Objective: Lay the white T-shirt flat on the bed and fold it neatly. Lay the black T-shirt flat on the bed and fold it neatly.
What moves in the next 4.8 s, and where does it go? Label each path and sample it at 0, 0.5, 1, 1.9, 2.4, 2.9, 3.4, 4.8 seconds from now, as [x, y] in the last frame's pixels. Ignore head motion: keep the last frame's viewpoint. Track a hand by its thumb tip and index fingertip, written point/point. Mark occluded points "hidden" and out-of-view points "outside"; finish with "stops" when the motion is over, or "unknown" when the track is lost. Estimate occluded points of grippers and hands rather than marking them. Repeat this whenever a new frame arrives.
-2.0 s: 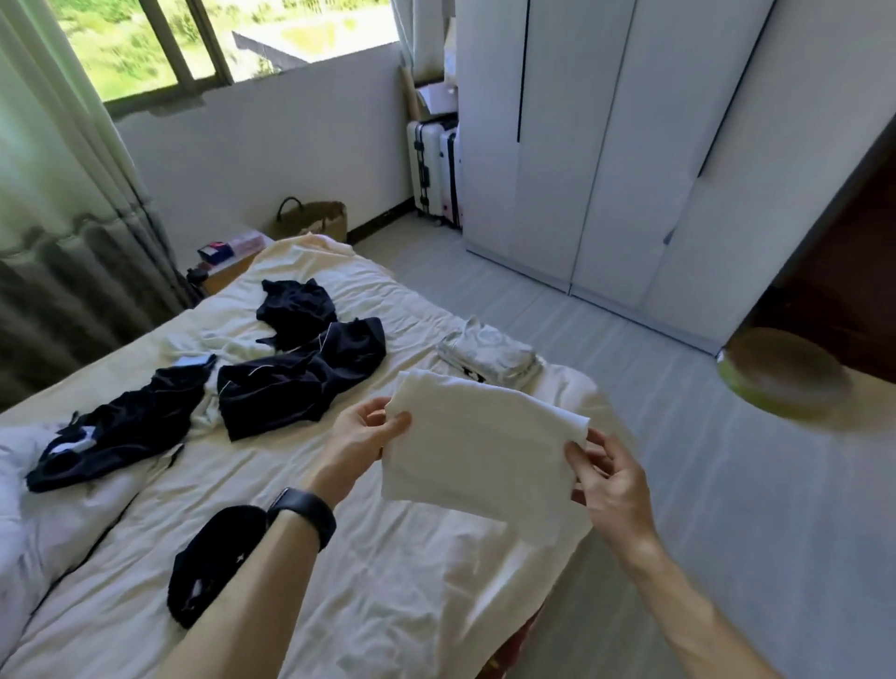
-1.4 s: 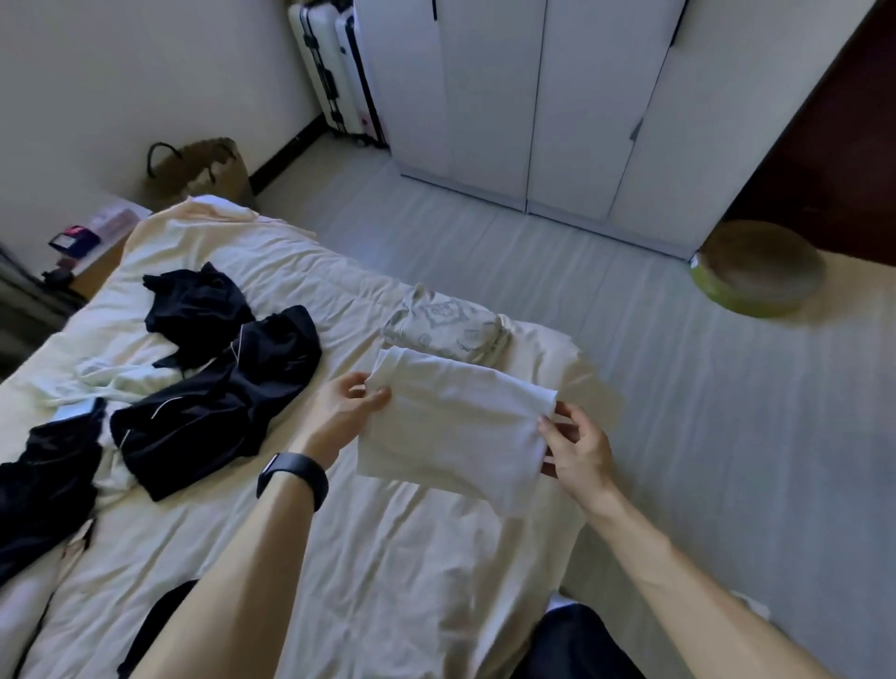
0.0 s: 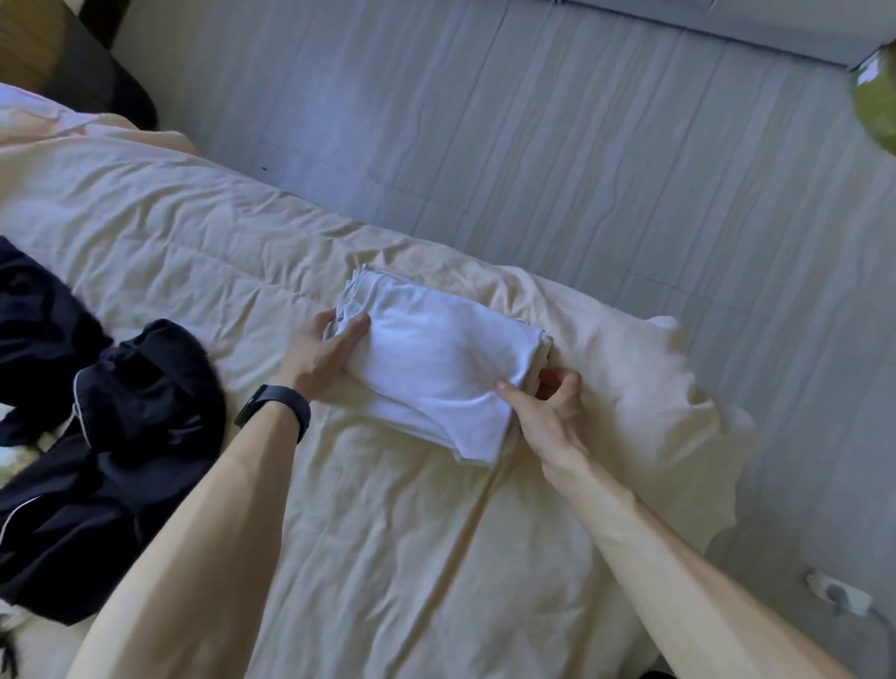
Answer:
folded white T-shirt: [437, 361] [416, 345] stops
left hand: [364, 313]/[342, 309] [416, 348]/[412, 302] [430, 354]/[427, 310] outside unknown
right hand: [495, 379]/[540, 376] [424, 364]/[436, 314] [428, 397]/[452, 336] unknown

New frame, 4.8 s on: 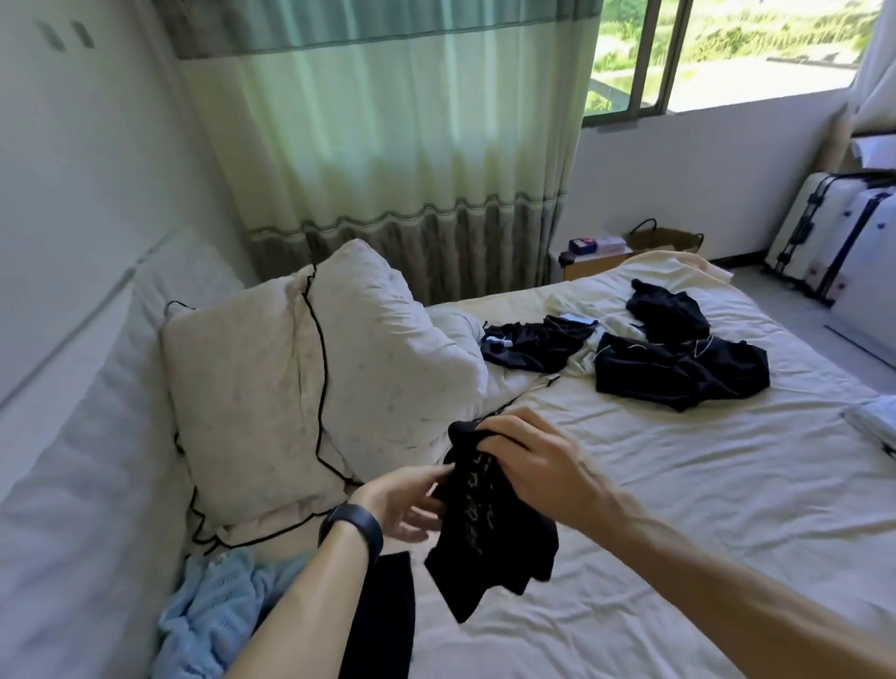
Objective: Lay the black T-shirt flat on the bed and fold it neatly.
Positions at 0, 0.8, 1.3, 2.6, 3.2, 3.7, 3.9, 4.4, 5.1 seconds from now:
black T-shirt with leopard-print lettering: [490, 525] [525, 465] [452, 382] [431, 312] [432, 373] [468, 408] [475, 425] [458, 435] [442, 433]
left hand: [463, 472]/[456, 500] [468, 348]/[470, 355] [468, 216]/[491, 230] [349, 120]/[380, 129] [339, 230]/[368, 212] [340, 333]/[375, 323] [352, 363]/[401, 361] [381, 389]/[363, 395] [319, 352]/[341, 307]
right hand: [497, 444]/[481, 443] [593, 476]/[589, 480] [494, 356]/[489, 334] [418, 261]/[439, 249] [536, 277]/[566, 283] [530, 261]/[527, 267] [521, 266]/[514, 273] [531, 329]/[517, 326] [526, 333]/[523, 314]

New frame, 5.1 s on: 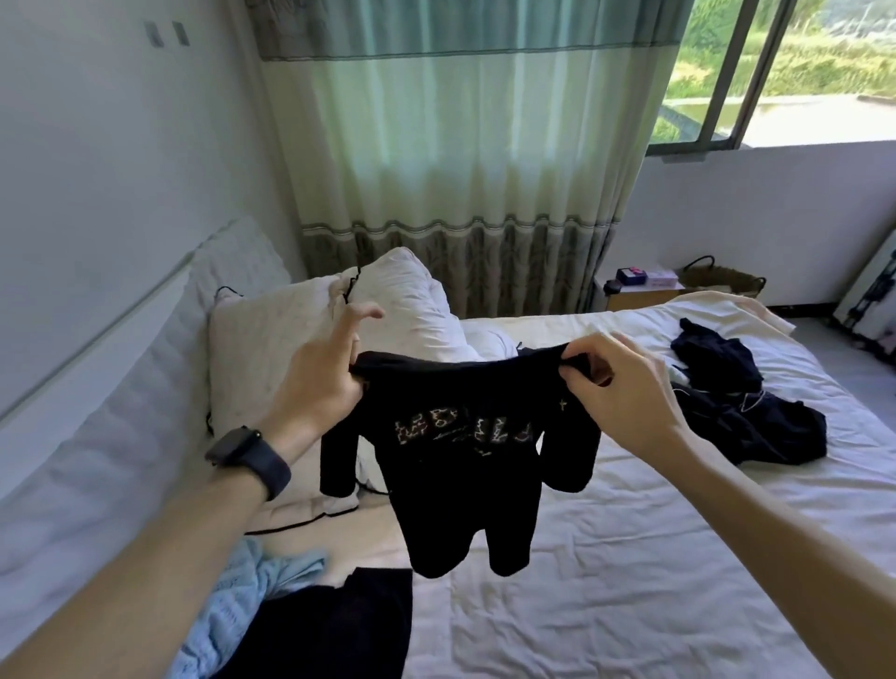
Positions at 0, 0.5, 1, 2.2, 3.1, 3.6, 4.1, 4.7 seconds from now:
black T-shirt with leopard-print lettering: [462, 459] [470, 535] [481, 619] outside [522, 663] [525, 658] [524, 654] [522, 640]
left hand: [352, 365]/[379, 323] [401, 503]/[382, 500] [374, 532]/[361, 535] outside [444, 553]/[431, 556] [416, 574]/[408, 582] [470, 541]/[460, 542] [495, 638]/[485, 601]
right hand: [564, 374]/[564, 354] [575, 435]/[580, 450] [621, 558]/[607, 540] outside [571, 554]/[582, 547] [614, 554]/[619, 555] [543, 539]/[549, 534] [564, 644]/[579, 612]

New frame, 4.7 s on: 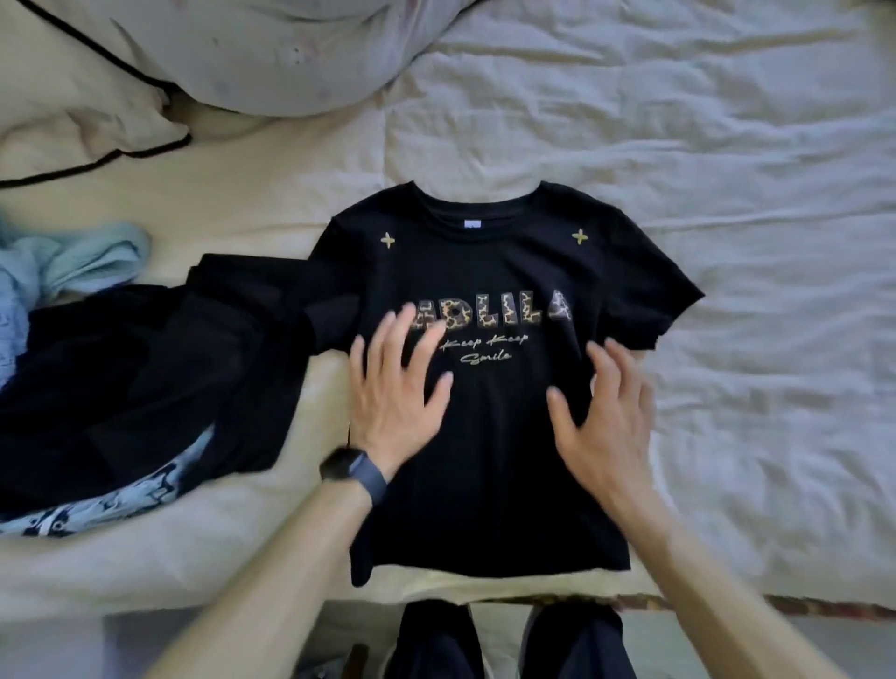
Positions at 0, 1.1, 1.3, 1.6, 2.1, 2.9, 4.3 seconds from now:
black T-shirt with leopard-print lettering: [487, 385] [501, 484] [500, 473] [497, 462] [492, 443] [522, 420] [557, 411]
left hand: [444, 378]/[432, 326] [335, 616]/[332, 609] [340, 619]/[340, 608] [354, 616]/[353, 604] [423, 532]/[417, 487] [631, 304]/[631, 246] [727, 279]/[716, 269]
right hand: [557, 394]/[596, 351] [691, 620]/[685, 602] [670, 618]/[666, 604] [640, 607]/[645, 598] [608, 559]/[620, 534] [650, 333]/[647, 345] [691, 356]/[679, 382]

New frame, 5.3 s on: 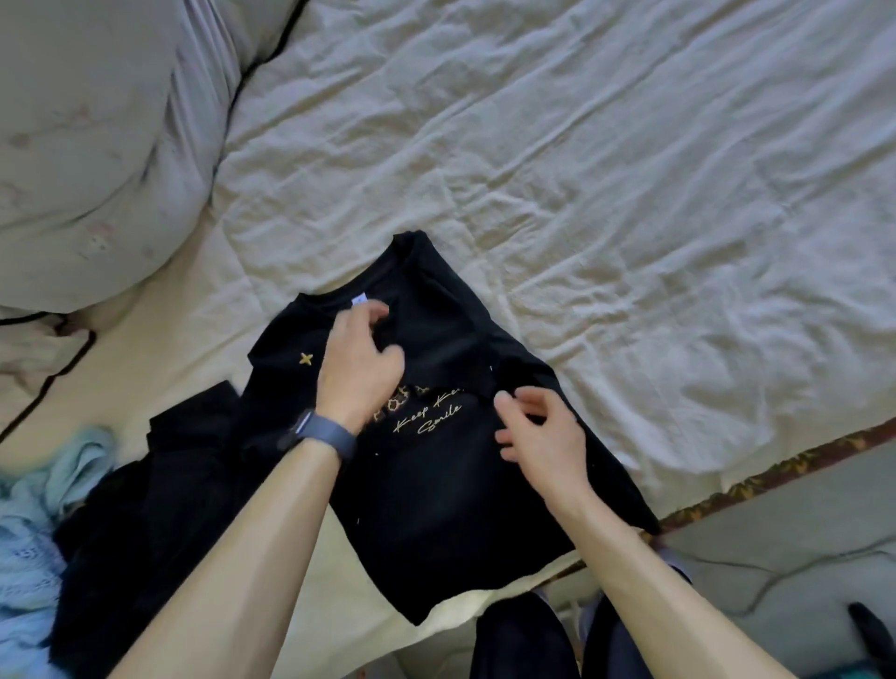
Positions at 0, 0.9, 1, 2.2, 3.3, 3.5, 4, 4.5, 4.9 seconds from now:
black T-shirt with leopard-print lettering: [434, 434] [433, 428] [434, 428] [428, 426] [384, 459] [375, 473] [416, 448] [413, 449] [408, 448]
left hand: [392, 348]/[387, 311] [455, 242]/[451, 238] [458, 244]/[453, 238] [505, 362]/[428, 328] [269, 474]/[257, 479] [255, 480]/[237, 476] [302, 454]/[289, 438] [346, 481]/[320, 432] [310, 479]/[312, 457]
right hand: [503, 391]/[514, 391] [517, 338]/[528, 346] [516, 336]/[525, 354] [466, 280]/[465, 226] [254, 398]/[246, 383] [238, 393]/[229, 404] [342, 366]/[332, 365] [310, 353]/[312, 329] [246, 362]/[269, 356]

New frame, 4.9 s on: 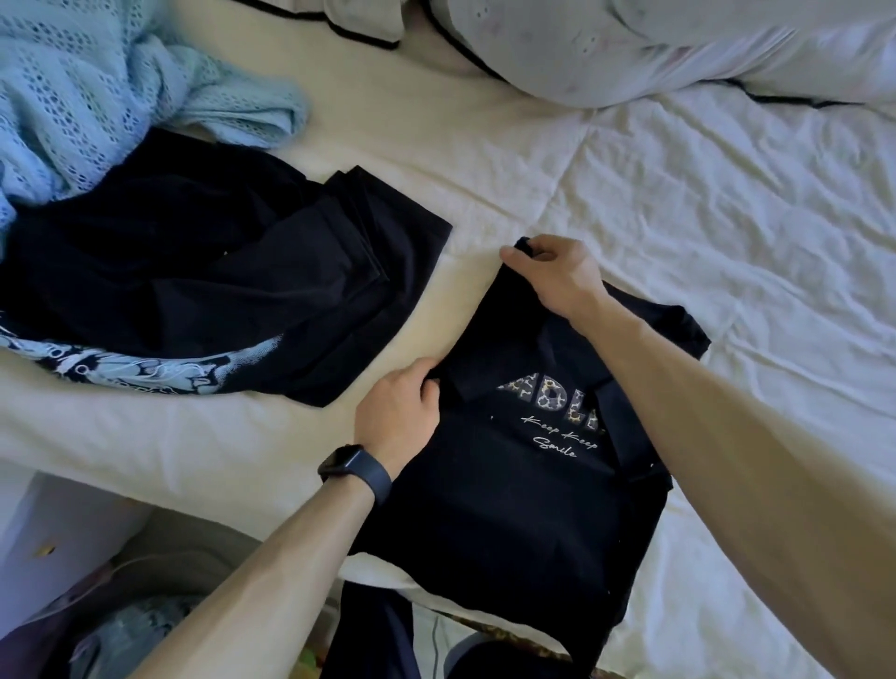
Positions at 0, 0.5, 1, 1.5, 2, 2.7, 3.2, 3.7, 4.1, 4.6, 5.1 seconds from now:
black T-shirt with leopard-print lettering: [539, 451] [545, 445] [548, 442] [544, 452] [544, 459] [524, 593] [548, 597] [547, 473] [549, 461] [553, 460] [558, 475]
left hand: [426, 375]/[434, 356] [478, 329]/[459, 342] [536, 277]/[508, 251] [510, 436]/[530, 381] [397, 551]/[381, 539] outside [366, 648]/[384, 598] [464, 342]/[451, 355] [475, 319]/[458, 340] [475, 376]/[444, 352] [396, 472]/[390, 484]
right hand: [503, 245]/[514, 260] [503, 346]/[533, 343] [527, 352]/[561, 349] [588, 446]/[631, 413] [578, 624]/[582, 629] outside outside [705, 461]/[692, 466] [700, 437]/[692, 444] [661, 495]/[678, 497] [648, 596]/[644, 611]

